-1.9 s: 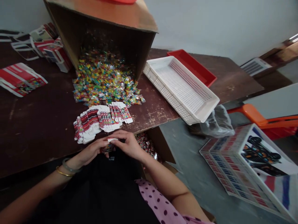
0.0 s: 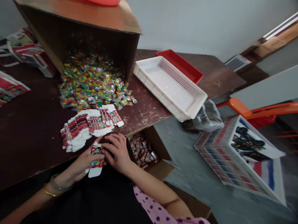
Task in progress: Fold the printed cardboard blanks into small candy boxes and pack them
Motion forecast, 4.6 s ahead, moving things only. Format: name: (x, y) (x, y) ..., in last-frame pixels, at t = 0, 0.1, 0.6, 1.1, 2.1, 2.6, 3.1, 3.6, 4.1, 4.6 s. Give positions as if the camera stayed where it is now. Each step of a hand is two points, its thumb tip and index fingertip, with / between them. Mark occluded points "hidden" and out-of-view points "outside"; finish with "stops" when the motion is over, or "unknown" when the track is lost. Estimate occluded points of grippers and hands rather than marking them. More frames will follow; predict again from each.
small printed candy box: (96, 159) (97, 161) (101, 159) (107, 162) (105, 180) (103, 181) (92, 168) (98, 147) (99, 156) (97, 152)
small clear candy packet: hidden hidden hidden hidden hidden hidden hidden (125, 138) (104, 141) hidden
left hand: (106, 155)/(103, 138) (106, 157)/(107, 145) (111, 160)/(111, 153) (111, 156)/(108, 149) (106, 176)/(115, 163) (110, 178)/(116, 166) (97, 169)/(104, 163) (101, 138)/(109, 144) (103, 141)/(110, 152) (101, 138)/(109, 150)
right hand: (104, 152)/(101, 146) (103, 154)/(100, 147) (104, 162)/(104, 156) (112, 156)/(111, 149) (107, 168)/(103, 167) (107, 179)/(103, 176) (127, 115)/(128, 107) (128, 140)/(124, 137) (106, 142)/(104, 139) (108, 138)/(105, 133)

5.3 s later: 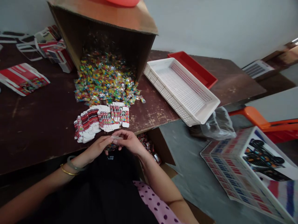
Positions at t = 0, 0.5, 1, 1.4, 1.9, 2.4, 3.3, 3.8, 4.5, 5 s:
small printed candy box: (125, 116) (125, 116) (125, 116) (110, 135) (113, 146) (116, 152) (109, 174) (108, 175) (107, 139) (109, 141)
small clear candy packet: hidden hidden hidden hidden hidden hidden hidden hidden (128, 133) (114, 133)
left hand: (115, 138)/(120, 143) (115, 141)/(120, 138) (123, 147)/(127, 142) (111, 134)/(117, 134) (119, 150)/(119, 148) (117, 148)/(114, 137) (112, 161)/(117, 156) (112, 166)/(117, 153) (109, 142)/(113, 137) (114, 146)/(115, 141)
right hand: (113, 141)/(112, 136) (118, 136)/(114, 135) (134, 138)/(133, 130) (119, 143)/(113, 139) (112, 147)/(112, 145) (123, 145)/(126, 141) (112, 161)/(109, 160) (112, 168)/(105, 161) (128, 138)/(128, 131) (118, 130)/(118, 131)

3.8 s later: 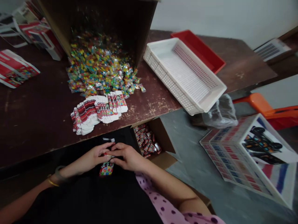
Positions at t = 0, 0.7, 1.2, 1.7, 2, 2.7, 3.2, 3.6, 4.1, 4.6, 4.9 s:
small printed candy box: (107, 167) (104, 132) (107, 134) (103, 137) (107, 138) (107, 140) (114, 141) hidden hidden hidden hidden
small printed candy box: (121, 101) (121, 101) (121, 101) (121, 101) (121, 101) (121, 101) (121, 101) (121, 101) (118, 100) (104, 131) (102, 141)
small clear candy packet: hidden (127, 125) (111, 126) hidden hidden hidden hidden hidden hidden hidden hidden
left hand: (112, 158)/(117, 145) (107, 135)/(111, 130) (113, 139)/(114, 133) (103, 129)/(112, 132) (108, 134)/(112, 134) (110, 134)/(115, 134) (118, 141)/(124, 134) (113, 132)/(118, 130) (114, 135)/(119, 133) (111, 132)/(112, 132) (110, 143)/(112, 140)
right hand: (111, 159)/(105, 153) (128, 130)/(128, 123) (116, 122)/(116, 124) (114, 128)/(112, 124) (107, 137)/(103, 133) (110, 131)/(107, 128) (121, 134)/(117, 131) (124, 112)/(121, 105) (120, 105)/(118, 99) (108, 132)/(105, 125) (105, 140)/(107, 138)

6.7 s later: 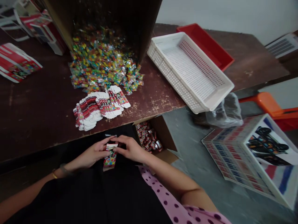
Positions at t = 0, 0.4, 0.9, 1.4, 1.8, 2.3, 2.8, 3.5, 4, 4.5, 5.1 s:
small printed candy box: (110, 158) (110, 158) (108, 159) (109, 141) (111, 127) (111, 131) (108, 138) (111, 141) hidden hidden hidden
small printed candy box: (122, 98) (122, 98) (122, 98) (122, 98) (122, 98) (122, 98) (122, 98) (122, 98) (122, 98) (117, 98) (108, 125)
small clear candy packet: hidden hidden hidden (135, 89) (133, 123) (113, 119) hidden hidden hidden hidden hidden
right hand: (114, 150)/(109, 142) (112, 146)/(109, 147) (113, 156)/(108, 153) (135, 95)/(134, 87) (134, 127)/(130, 122) (116, 120)/(112, 118) (113, 130)/(110, 126) (121, 135)/(116, 130) (128, 104)/(125, 103) (119, 97)/(121, 94) (110, 121)/(105, 113)

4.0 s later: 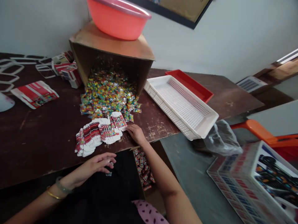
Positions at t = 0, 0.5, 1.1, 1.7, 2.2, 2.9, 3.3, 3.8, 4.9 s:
small printed candy box: (121, 121) (117, 123) (105, 151) (96, 158) (105, 178) (108, 174) (110, 186) (99, 195) hidden
left hand: (111, 159)/(117, 156) (115, 157)/(119, 155) (107, 148)/(111, 146) (101, 165)/(106, 155) (113, 178)/(113, 172) (117, 174)/(113, 176) (111, 178)/(111, 170) (102, 180)/(108, 168) unknown
right hand: (126, 129)/(124, 129) (119, 123)/(121, 120) (109, 147)/(106, 139) (106, 163)/(102, 159) (110, 167)/(110, 168) (113, 171)/(110, 171) (122, 172)/(118, 175) (102, 184)/(100, 181) (131, 121)/(128, 116)

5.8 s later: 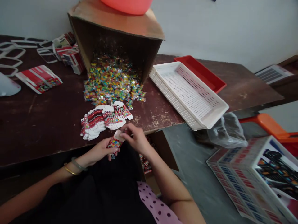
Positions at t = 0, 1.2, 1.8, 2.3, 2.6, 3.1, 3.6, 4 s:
small printed candy box: (115, 144) (113, 144) (135, 152) hidden hidden hidden hidden hidden
small printed candy box: (125, 111) (125, 111) (125, 111) (114, 127) (112, 143) (112, 150) (117, 170) (111, 173)
left hand: (120, 149)/(120, 145) (116, 139)/(119, 140) (119, 143)/(125, 141) (113, 129)/(118, 130) (119, 142)/(119, 140) (118, 150)/(114, 149) (118, 167)/(120, 162) (115, 160)/(120, 159)
right hand: (121, 134)/(121, 131) (116, 142)/(111, 138) (131, 142)/(126, 139) (124, 131)/(119, 128) (112, 138)/(111, 133) (117, 145)/(116, 143) (124, 161)/(119, 155) (115, 161)/(111, 160)

